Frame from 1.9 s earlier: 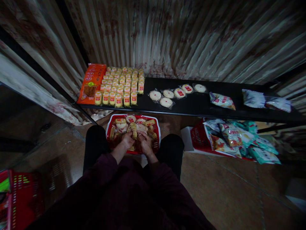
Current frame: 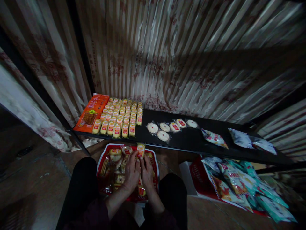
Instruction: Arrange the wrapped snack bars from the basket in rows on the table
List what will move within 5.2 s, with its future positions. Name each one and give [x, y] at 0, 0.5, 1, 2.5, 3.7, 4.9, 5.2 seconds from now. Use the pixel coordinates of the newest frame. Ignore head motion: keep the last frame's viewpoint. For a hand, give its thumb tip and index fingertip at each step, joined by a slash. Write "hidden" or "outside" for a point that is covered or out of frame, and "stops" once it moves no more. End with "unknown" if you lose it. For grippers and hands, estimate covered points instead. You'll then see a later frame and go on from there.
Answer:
yellow wrapped snack bar: [141, 151] [143, 133] [143, 125] [139, 124] stops
left hand: [138, 160]/[139, 153] [141, 142]/[142, 136] [144, 137]/[143, 130] [143, 133]/[141, 129] [144, 147]/[145, 140] [125, 173]/[127, 160] [125, 171]/[127, 159]
right hand: [141, 158]/[139, 153] [144, 139]/[144, 136] [144, 130]/[144, 128] [143, 129]/[141, 125] [144, 141]/[144, 132] [132, 167]/[130, 160] [132, 166]/[130, 160]

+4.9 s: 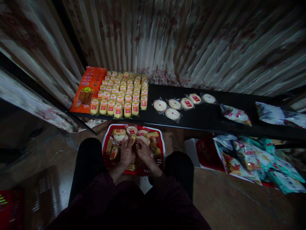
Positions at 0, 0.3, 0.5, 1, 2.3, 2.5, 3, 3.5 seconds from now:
yellow wrapped snack bar: [133, 138] [133, 141] [132, 142] [137, 144] stops
left hand: [131, 151]/[132, 140] [131, 150]/[132, 139] [132, 148]/[132, 140] [135, 149]/[134, 145] [137, 148]/[137, 142] [136, 147]/[136, 141] [137, 147]/[137, 141] [138, 147]/[137, 142]
right hand: [138, 146]/[135, 139] [138, 145]/[136, 139] [138, 146]/[137, 140] [140, 148]/[140, 141] [140, 150]/[141, 142] [140, 149]/[141, 142] [140, 148]/[141, 141] [140, 149]/[140, 142]

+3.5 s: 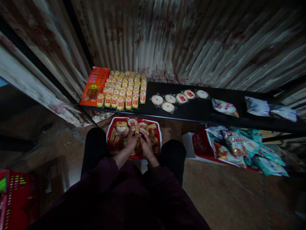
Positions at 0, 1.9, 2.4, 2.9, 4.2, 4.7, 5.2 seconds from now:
yellow wrapped snack bar: [137, 130] [134, 132] [136, 133] [137, 133] [142, 127] [145, 109] [146, 102]
right hand: [140, 136]/[139, 131] [138, 137]/[136, 134] [140, 137]/[138, 133] [140, 138]/[138, 134] [143, 132]/[143, 129] [146, 114]/[146, 112] [147, 105]/[147, 104]

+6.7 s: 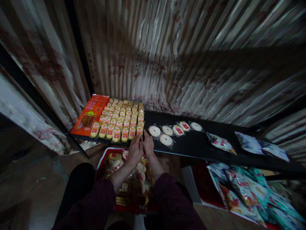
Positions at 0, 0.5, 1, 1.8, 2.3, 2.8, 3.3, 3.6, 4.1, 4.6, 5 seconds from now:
yellow wrapped snack bar: hidden hidden hidden hidden hidden hidden [121, 216] [121, 219] [119, 192] [121, 195] [120, 195]
yellow wrapped snack bar: hidden hidden hidden hidden hidden hidden hidden hidden [133, 189] [129, 180] [129, 179]
left hand: [140, 143]/[142, 136] [140, 143]/[141, 135] [139, 145]/[142, 135] [133, 179]/[138, 170] [118, 186]/[119, 177] [125, 193]/[121, 181] [125, 182]/[125, 172] [120, 225]/[130, 212] [124, 184]/[126, 176] [128, 182]/[127, 177] [126, 176]/[126, 178]
right hand: [142, 136]/[143, 130] [142, 131]/[143, 128] [144, 130]/[144, 128] [139, 171]/[136, 165] [142, 181]/[142, 179] unknown

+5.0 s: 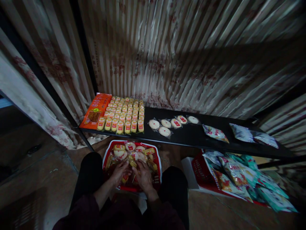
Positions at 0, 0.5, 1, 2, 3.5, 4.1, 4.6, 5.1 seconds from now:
left hand: [130, 162]/[130, 164] [132, 165]/[133, 162] [132, 166]/[134, 163] [140, 133]/[140, 124] [140, 123]/[139, 116] [139, 119]/[138, 112] stops
right hand: [135, 168]/[135, 162] [138, 164]/[136, 164] [140, 163]/[138, 160] [146, 117]/[146, 114] [144, 111]/[144, 109] [148, 107]/[148, 107] [145, 106]/[144, 105] [147, 104]/[147, 104]

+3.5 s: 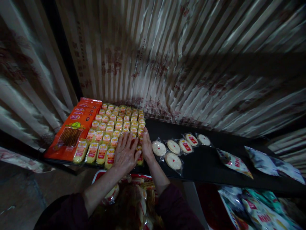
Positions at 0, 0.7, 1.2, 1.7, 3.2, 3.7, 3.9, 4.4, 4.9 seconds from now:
left hand: [140, 151]/[137, 138] [139, 145]/[137, 133] [139, 143]/[136, 131] [139, 143]/[136, 130] [139, 142]/[135, 130] [138, 142]/[135, 130] [137, 141]/[134, 130] [129, 138]/[127, 128] [123, 135]/[122, 125]
right hand: [146, 132]/[144, 127] [152, 126]/[150, 123] [146, 123]/[144, 119] [149, 119]/[147, 117] unknown

